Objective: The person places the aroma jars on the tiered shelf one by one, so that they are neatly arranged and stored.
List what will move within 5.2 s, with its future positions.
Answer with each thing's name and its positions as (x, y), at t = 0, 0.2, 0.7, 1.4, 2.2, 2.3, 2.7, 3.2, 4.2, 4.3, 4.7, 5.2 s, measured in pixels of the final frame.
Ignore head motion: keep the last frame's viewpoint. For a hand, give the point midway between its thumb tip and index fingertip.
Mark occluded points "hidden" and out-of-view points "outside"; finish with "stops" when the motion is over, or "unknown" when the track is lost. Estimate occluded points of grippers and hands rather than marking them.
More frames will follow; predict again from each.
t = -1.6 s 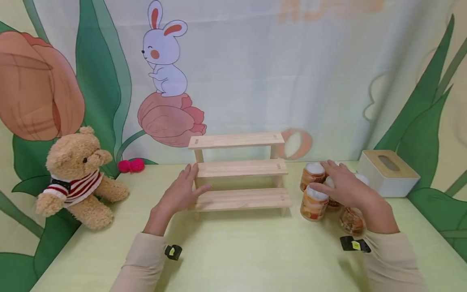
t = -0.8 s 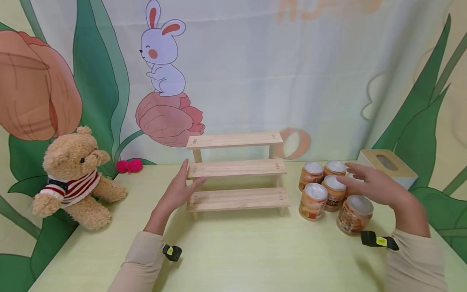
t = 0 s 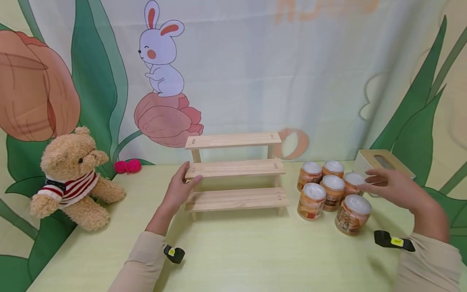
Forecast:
orange can-shaped aroma jar: (353, 215) (353, 215) (352, 215) (355, 215) (331, 192) (323, 190) (300, 187) (258, 178) (232, 133) (232, 131) (219, 130) (211, 128)
right hand: (351, 177) (351, 184) (345, 199) (346, 205) (323, 180) (315, 177) (291, 176) (251, 168) (227, 125) (227, 125) (218, 124) (213, 123)

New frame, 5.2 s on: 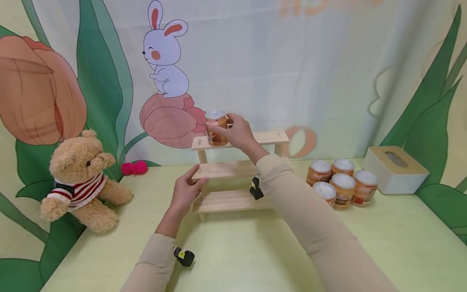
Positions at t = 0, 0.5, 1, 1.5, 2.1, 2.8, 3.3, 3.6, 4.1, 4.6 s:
orange can-shaped aroma jar: (364, 188) (364, 188) (364, 188) (364, 188) (365, 189) (367, 190) (367, 191) (370, 188) (366, 173) (318, 173)
right hand: (219, 123) (239, 136) (278, 159) (332, 157) (348, 167) (352, 172) (352, 177) (355, 175) (348, 162) (302, 163)

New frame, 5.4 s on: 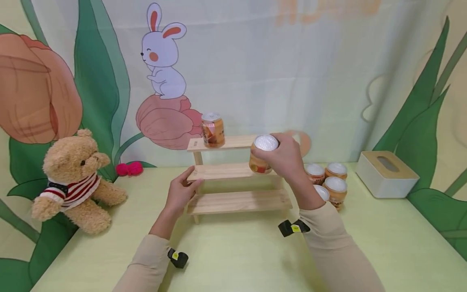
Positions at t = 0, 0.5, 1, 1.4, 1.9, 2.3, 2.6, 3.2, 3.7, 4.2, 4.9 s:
orange can-shaped aroma jar: (263, 154) (258, 133) (253, 131) (252, 128) stops
orange can-shaped aroma jar: (335, 193) (335, 193) (335, 193) (335, 193) (335, 193) (335, 193) (335, 193) (335, 193) (335, 193) (332, 193) (339, 174)
right hand: (256, 145) (253, 125) (249, 122) (248, 119) (254, 117) (263, 127) (281, 141) (324, 154) (333, 177) (325, 188) (328, 171)

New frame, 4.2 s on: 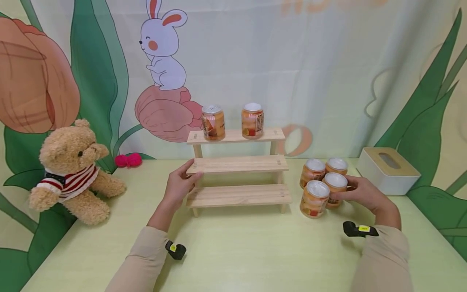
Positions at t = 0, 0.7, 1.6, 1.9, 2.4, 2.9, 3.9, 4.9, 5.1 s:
orange can-shaped aroma jar: (334, 190) (342, 171) (272, 165) (259, 161) (237, 160) (221, 154) stops
right hand: (325, 184) (330, 167) (266, 161) (256, 159) (235, 156) (220, 151) (248, 172) (302, 183) (303, 185)

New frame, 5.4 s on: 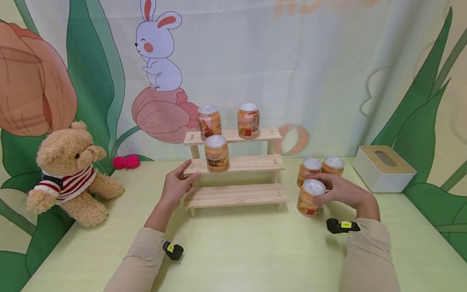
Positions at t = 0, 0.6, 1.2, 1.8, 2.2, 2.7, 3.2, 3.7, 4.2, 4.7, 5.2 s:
orange can-shaped aroma jar: (311, 198) (312, 188) (281, 168) (262, 163) (259, 160) (255, 154) (252, 151) stops
right hand: (303, 187) (303, 178) (272, 158) (256, 154) (253, 151) (251, 146) (248, 143) (258, 147) (287, 144) (323, 148) (330, 158)

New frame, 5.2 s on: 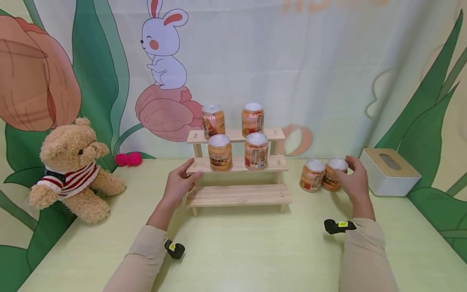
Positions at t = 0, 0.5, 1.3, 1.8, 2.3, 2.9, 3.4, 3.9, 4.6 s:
orange can-shaped aroma jar: (335, 175) (335, 175) (348, 163) (333, 150) (286, 164) (239, 183) (232, 185) stops
right hand: (333, 160) (328, 163) (338, 153) (325, 140) (281, 156) (237, 176) (231, 176) stops

